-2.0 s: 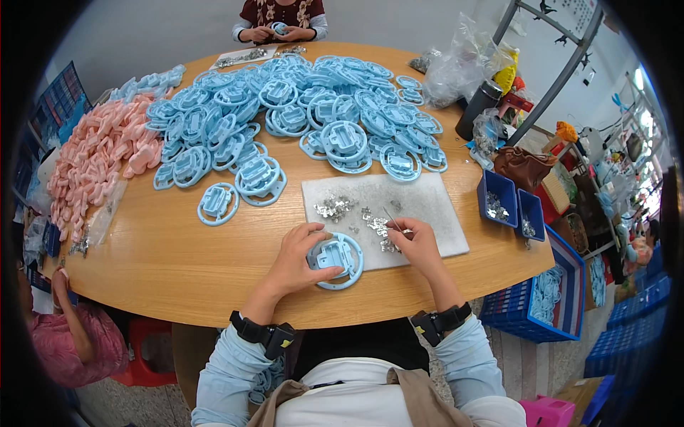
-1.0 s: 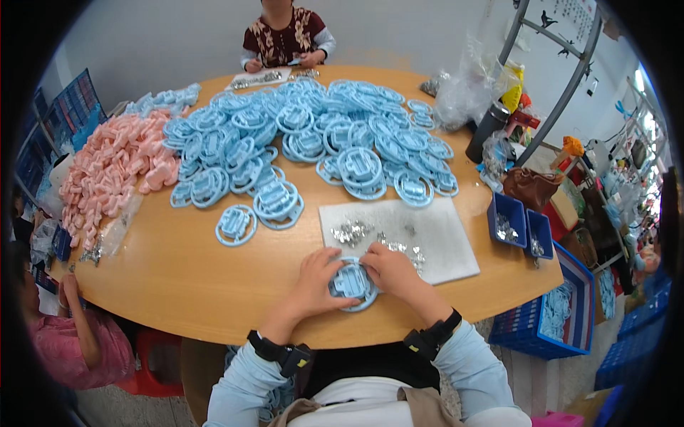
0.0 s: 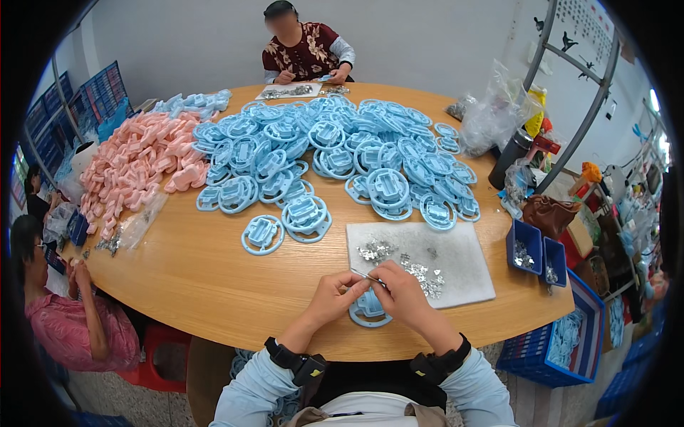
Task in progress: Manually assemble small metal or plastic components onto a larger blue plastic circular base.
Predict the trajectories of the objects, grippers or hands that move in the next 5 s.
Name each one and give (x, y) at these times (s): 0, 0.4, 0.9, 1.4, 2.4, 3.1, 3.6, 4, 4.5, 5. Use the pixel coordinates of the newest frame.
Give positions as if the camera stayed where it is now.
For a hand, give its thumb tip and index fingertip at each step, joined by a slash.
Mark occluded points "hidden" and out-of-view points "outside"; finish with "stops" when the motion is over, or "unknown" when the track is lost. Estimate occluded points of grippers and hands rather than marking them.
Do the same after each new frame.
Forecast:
thin metal tool: (367, 276) (365, 273) (367, 270) (363, 259) (370, 263) (361, 285) (373, 290) (377, 289) (373, 285) (369, 290)
left hand: (366, 286)/(367, 285) (359, 277)/(367, 283) (355, 276)/(364, 277) (350, 270)/(355, 270) (357, 272)/(361, 272) (375, 317)/(369, 283) (375, 316)/(368, 282) (376, 317)/(368, 280) (365, 293)/(370, 282) (362, 293)/(368, 284)
right hand: (372, 284)/(372, 278) (368, 282)/(367, 277) (366, 277)/(366, 273) (355, 271)/(356, 265) (363, 273)/(364, 268) (378, 302)/(377, 287) (377, 294)/(375, 288) (377, 295)/(378, 289) (370, 290)/(371, 282) (372, 296)/(371, 285)

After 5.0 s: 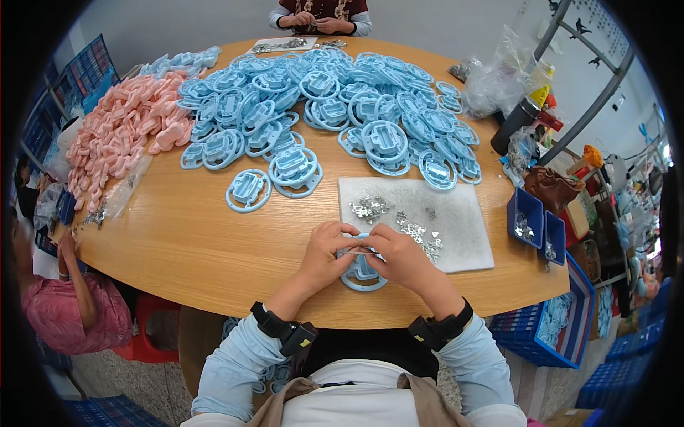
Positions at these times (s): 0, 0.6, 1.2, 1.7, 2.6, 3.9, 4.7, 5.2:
blue plastic circular base: (363, 265) (364, 262) (357, 265) (304, 317) hidden hidden hidden hidden
thin metal tool: (362, 251) (354, 252) hidden hidden (416, 307) (419, 319) stops
small bunch of blue circular bases: hidden hidden hidden hidden hidden (249, 120) (218, 244) (220, 248)
left hand: (355, 253)/(362, 244) (368, 282)/(364, 241) (360, 274)/(345, 234) (299, 303)/(305, 293) (234, 186)/(219, 153) (261, 126)/(260, 105) (222, 271)/(214, 244) (237, 145)/(222, 137)
right hand: (365, 257)/(364, 246) (369, 258)/(369, 250) (363, 257)/(366, 227) (312, 310)/(305, 280) (412, 315)/(418, 292) (417, 317)/(418, 293) (417, 313)/(419, 294) (418, 310)/(419, 290)

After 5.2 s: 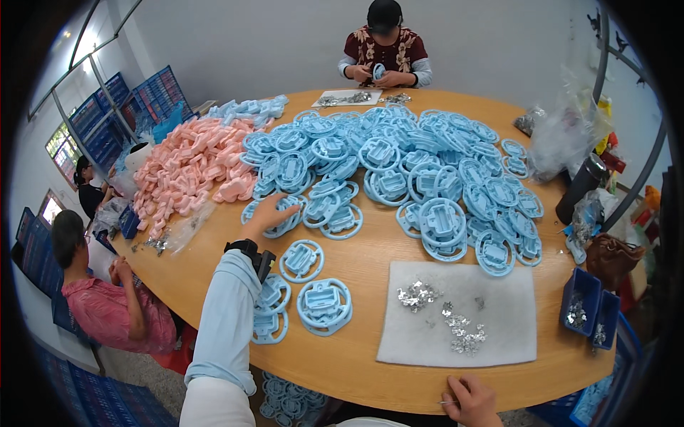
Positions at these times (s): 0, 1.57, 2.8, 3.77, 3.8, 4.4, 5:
bunch of blue circular bases: (281, 215) hidden (267, 255) stops
bunch of blue circular bases: hidden (334, 176) (365, 268) stops
large bunch of blue circular bases: hidden (286, 173) (282, 175) (282, 162) (284, 169) (299, 259) hidden
left hand: (298, 209)/(285, 196) (343, 197)/(341, 177) (301, 202)/(287, 171) (273, 174)/(277, 169) (273, 178)/(279, 171) (279, 248)/(279, 230) (368, 164)/(354, 159)

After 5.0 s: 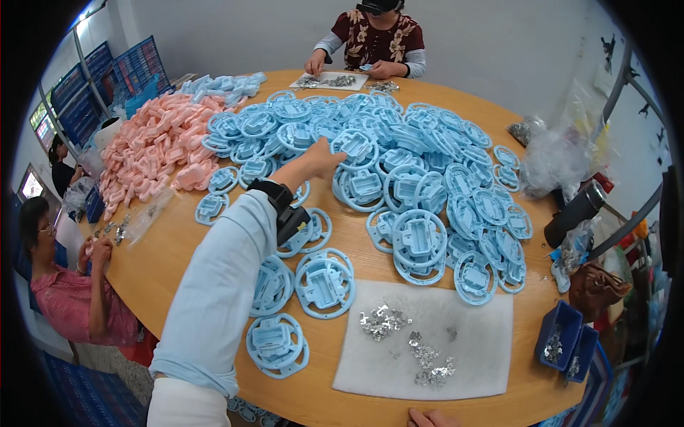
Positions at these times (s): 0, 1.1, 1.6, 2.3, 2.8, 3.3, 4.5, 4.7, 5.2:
thin metal tool: hidden (384, 402) (388, 375) (393, 335) (396, 339) (364, 368) (346, 371) (338, 375) (349, 369)
blue plastic circular base: (354, 148) (329, 399) (342, 408) (341, 393) (344, 392) (343, 393) (344, 391) (342, 397) (342, 396)
left hand: (343, 157)/(328, 149) (312, 362)/(323, 348) (342, 364)/(351, 356) (339, 363)/(344, 357) (342, 359)/(347, 357) (343, 361)/(355, 357) stops
right hand: (417, 422)/(414, 411) (398, 398)/(398, 385) (383, 390)/(371, 378) (398, 348)/(398, 340) (396, 346)/(396, 341) (360, 373)/(356, 362) (357, 377)/(353, 368) stops

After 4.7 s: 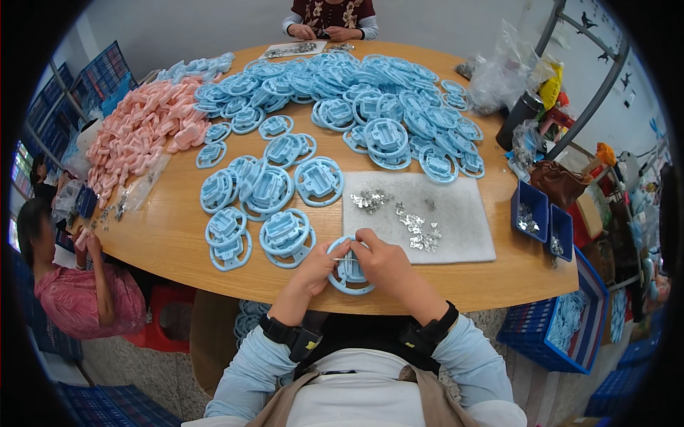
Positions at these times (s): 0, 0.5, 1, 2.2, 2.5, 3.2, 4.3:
thin metal tool: (343, 257) (352, 245) hidden hidden hidden hidden (421, 215)
blue plastic circular base: (352, 266) (352, 264) (354, 263) (352, 260) (350, 259) (354, 253) (354, 248)
left hand: (347, 240)/(357, 244) (344, 243)/(353, 245) (343, 240)/(353, 243) (343, 243)/(351, 242) (343, 245)/(350, 245) (339, 240)/(346, 241) (347, 237)/(349, 232)
right hand: (360, 256)/(358, 247) (358, 250)/(355, 244) (367, 251)/(364, 231) (370, 254)/(368, 229) (372, 270)/(358, 250) (375, 253)/(378, 233) (422, 221)/(423, 219)

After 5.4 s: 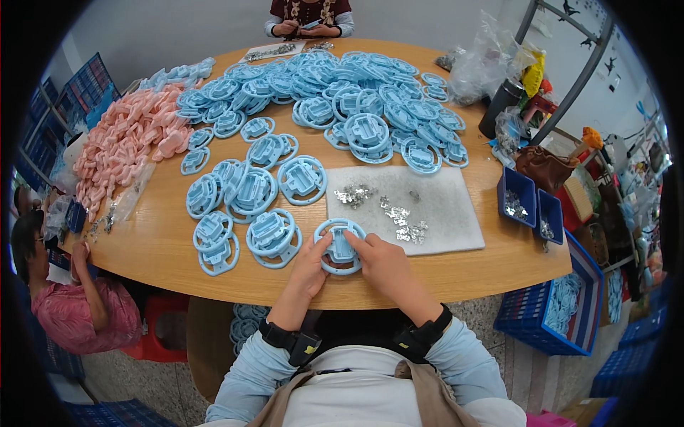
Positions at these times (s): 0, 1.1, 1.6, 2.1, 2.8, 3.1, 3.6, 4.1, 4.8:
thin metal tool: hidden (372, 235) (372, 237) (397, 193) (355, 223) (351, 234) (340, 245) (341, 250) (364, 228)
blue plastic circular base: (340, 246) (345, 251) (348, 255) (346, 253) (346, 254) stops
left hand: (328, 234)/(334, 229) (335, 232)/(343, 234) (343, 239)/(348, 238) (338, 235)/(344, 236) (336, 232)/(340, 232) (336, 233)/(342, 232) stops
right hand: (361, 256)/(348, 233) (367, 240)/(362, 227) (370, 245)/(363, 232) (414, 198)/(412, 198) (351, 240)/(350, 234) (353, 242)/(352, 235) (357, 248)/(360, 244) (355, 252)/(355, 244) (354, 251)/(358, 229)

